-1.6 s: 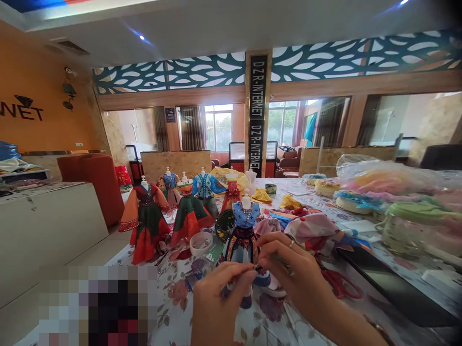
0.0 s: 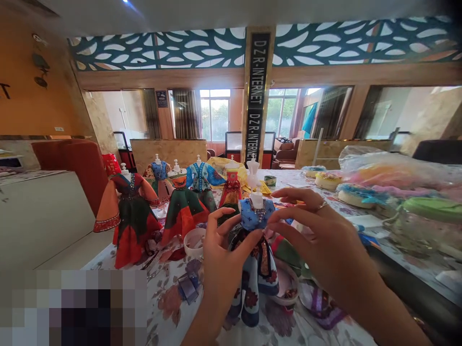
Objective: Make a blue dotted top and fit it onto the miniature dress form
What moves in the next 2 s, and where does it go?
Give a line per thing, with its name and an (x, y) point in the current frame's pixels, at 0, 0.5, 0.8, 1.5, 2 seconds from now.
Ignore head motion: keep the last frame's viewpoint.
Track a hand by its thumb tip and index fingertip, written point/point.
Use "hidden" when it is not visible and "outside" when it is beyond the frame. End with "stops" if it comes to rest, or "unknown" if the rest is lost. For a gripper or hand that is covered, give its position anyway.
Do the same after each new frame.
right hand: (276, 214)/(270, 225) (272, 219)/(267, 227) (271, 220)/(267, 226) (271, 222)/(265, 228) (281, 218)/(275, 220)

